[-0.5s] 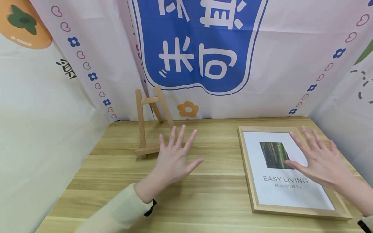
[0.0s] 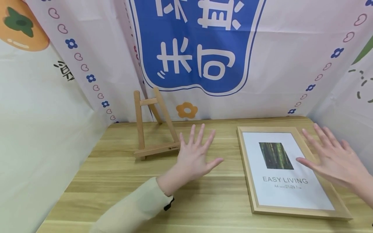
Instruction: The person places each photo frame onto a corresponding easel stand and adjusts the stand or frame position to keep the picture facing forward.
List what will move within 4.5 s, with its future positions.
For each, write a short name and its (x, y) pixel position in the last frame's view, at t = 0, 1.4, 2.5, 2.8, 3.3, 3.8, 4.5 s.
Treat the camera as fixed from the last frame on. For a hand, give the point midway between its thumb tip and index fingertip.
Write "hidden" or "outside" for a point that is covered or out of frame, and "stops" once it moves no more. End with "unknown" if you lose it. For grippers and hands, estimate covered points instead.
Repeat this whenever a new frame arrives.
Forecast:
wooden photo frame with forest picture: (282, 166) (282, 166) (284, 165) (282, 164) (278, 157) (273, 146) (254, 130)
left hand: (214, 144) (243, 163) (244, 167) (243, 167) (238, 160) (233, 150) (212, 142)
right hand: (295, 144) (311, 163) (310, 167) (310, 168) (307, 160) (304, 148) (287, 136)

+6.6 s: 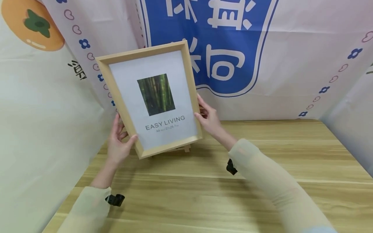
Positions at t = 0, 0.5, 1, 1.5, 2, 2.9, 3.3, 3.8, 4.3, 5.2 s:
wooden photo frame with forest picture: (158, 104) (152, 101) (154, 103) (155, 105) (155, 104) (155, 106) (156, 106) (155, 106) (162, 107) (190, 107)
small wooden easel stand: (168, 150) (168, 150) (168, 150) (168, 150) (168, 150) (168, 150) (166, 150) (166, 150) (172, 151) (196, 153)
left hand: (123, 124) (117, 118) (120, 118) (122, 119) (122, 119) (127, 140) (130, 143) (131, 142) (137, 144) (162, 145)
right hand: (191, 104) (183, 104) (183, 105) (184, 107) (184, 107) (187, 130) (186, 132) (186, 132) (192, 134) (219, 137)

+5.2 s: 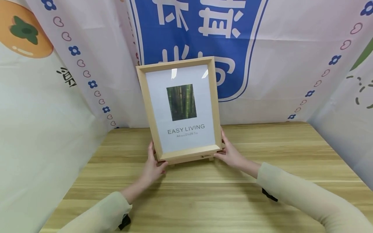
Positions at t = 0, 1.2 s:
wooden photo frame with forest picture: (183, 112) (214, 111)
small wooden easel stand: (190, 158) (215, 160)
left hand: (155, 151) (180, 147)
right hand: (213, 141) (241, 145)

